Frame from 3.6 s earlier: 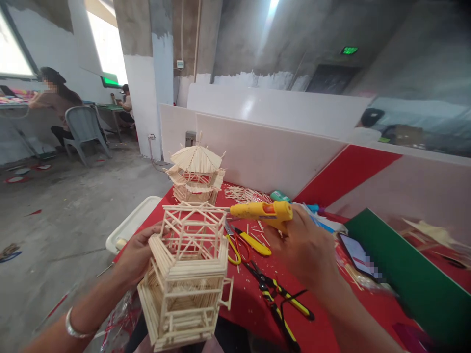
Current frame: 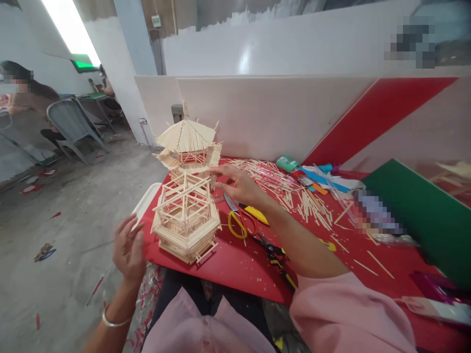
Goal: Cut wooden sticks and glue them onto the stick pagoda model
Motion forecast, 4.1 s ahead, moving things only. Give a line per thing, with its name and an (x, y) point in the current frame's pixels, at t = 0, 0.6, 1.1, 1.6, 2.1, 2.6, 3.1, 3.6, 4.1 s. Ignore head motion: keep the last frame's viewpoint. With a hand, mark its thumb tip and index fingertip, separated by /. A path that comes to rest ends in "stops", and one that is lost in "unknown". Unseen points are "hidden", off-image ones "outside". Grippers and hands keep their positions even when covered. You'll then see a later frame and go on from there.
left hand: (147, 232)/(143, 218) (165, 203)/(171, 202) (164, 204)/(174, 203) (163, 210)/(176, 202) (157, 205)/(172, 203) (167, 208)/(175, 203) (164, 215)/(173, 202) (165, 219)/(174, 200) (169, 224)/(174, 200)
right hand: (214, 182)/(207, 171) (211, 185)/(204, 178) (211, 184)/(206, 182) (219, 184)/(206, 181) stops

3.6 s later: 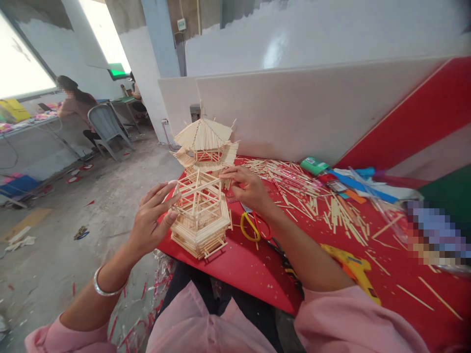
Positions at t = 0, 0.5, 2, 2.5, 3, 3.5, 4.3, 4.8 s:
left hand: (176, 212)/(185, 195) (179, 217)/(185, 194) (182, 191)/(181, 197) stops

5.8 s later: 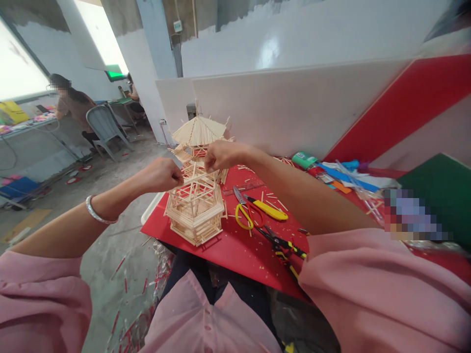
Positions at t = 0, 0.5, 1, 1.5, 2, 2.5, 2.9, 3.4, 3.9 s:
thin wooden stick: (194, 177) (195, 177) (194, 177) (194, 177) (194, 177) (194, 177) (194, 177) (194, 166) (204, 154)
left hand: (177, 183)/(178, 186) (177, 182)/(177, 187) (178, 183)/(178, 187) (178, 184)/(178, 187) (177, 183)/(177, 188) (177, 183)/(177, 188) (178, 184)/(178, 188) (175, 178)/(182, 179) (187, 168)/(176, 188)
right hand: (217, 167)/(208, 173) (215, 168)/(208, 173) (213, 170)/(207, 173) (214, 170)/(208, 173) (214, 170)/(208, 173) (214, 170)/(208, 174) (214, 170)/(208, 174) (212, 166)/(208, 168) (217, 152)/(232, 169)

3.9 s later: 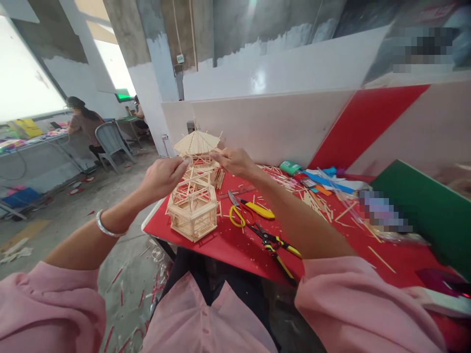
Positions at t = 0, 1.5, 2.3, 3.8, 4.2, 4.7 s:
thin wooden stick: (200, 157) (238, 210) (236, 209) stops
left hand: (187, 165)/(178, 181) (239, 214)/(238, 223) (235, 207)/(234, 222) stops
right hand: (211, 157)/(223, 170) (242, 206)/(239, 211) (239, 210)/(236, 215) stops

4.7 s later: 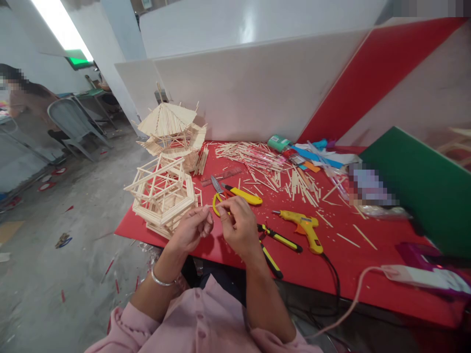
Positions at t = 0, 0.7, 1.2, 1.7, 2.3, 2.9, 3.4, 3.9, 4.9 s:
yellow hot glue gun: (304, 224) (304, 224) (304, 224) (304, 224) (304, 224) (304, 224) (304, 224) (304, 223) (224, 177)
thin wooden stick: (212, 208) (210, 210) (206, 211) (208, 223) (216, 215) (196, 237) (175, 231) (196, 248) (146, 174)
left hand: (210, 206)/(210, 222) (212, 209)/(211, 223) (202, 204)/(210, 209) (207, 212)/(206, 231) (209, 232)/(222, 225) (194, 243)/(203, 236) (166, 240)/(169, 238) (201, 242)/(206, 254) (127, 191)/(131, 187)
right hand: (219, 208)/(216, 212) (215, 211)/(212, 213) (213, 217)/(212, 215) (214, 217)/(216, 224) (217, 216)/(216, 219) (233, 209)/(226, 203) (187, 206)/(190, 215) (309, 239)/(312, 237) (223, 190)/(224, 195)

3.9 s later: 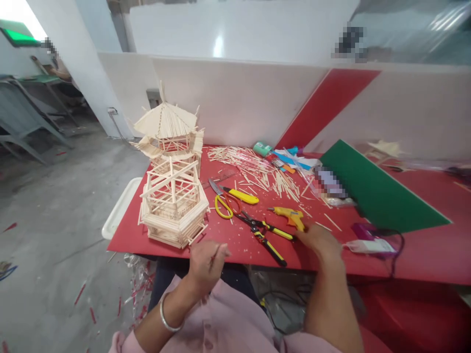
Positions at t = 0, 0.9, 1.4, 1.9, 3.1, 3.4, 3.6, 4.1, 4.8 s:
yellow hot glue gun: (292, 217) (240, 180) (289, 204) (282, 213) stops
thin wooden stick: (219, 252) (171, 179) (185, 161) (174, 172) (170, 176) stops
left hand: (223, 245)/(229, 256) (151, 199)/(157, 193) (178, 166)/(173, 164) (164, 172)/(160, 174) (168, 184)/(143, 186) (170, 187)/(145, 186) stops
right hand: (298, 229)/(299, 228) (243, 191)/(238, 197) (295, 212)/(288, 215) (288, 196)/(276, 199) (190, 161)/(182, 171) stops

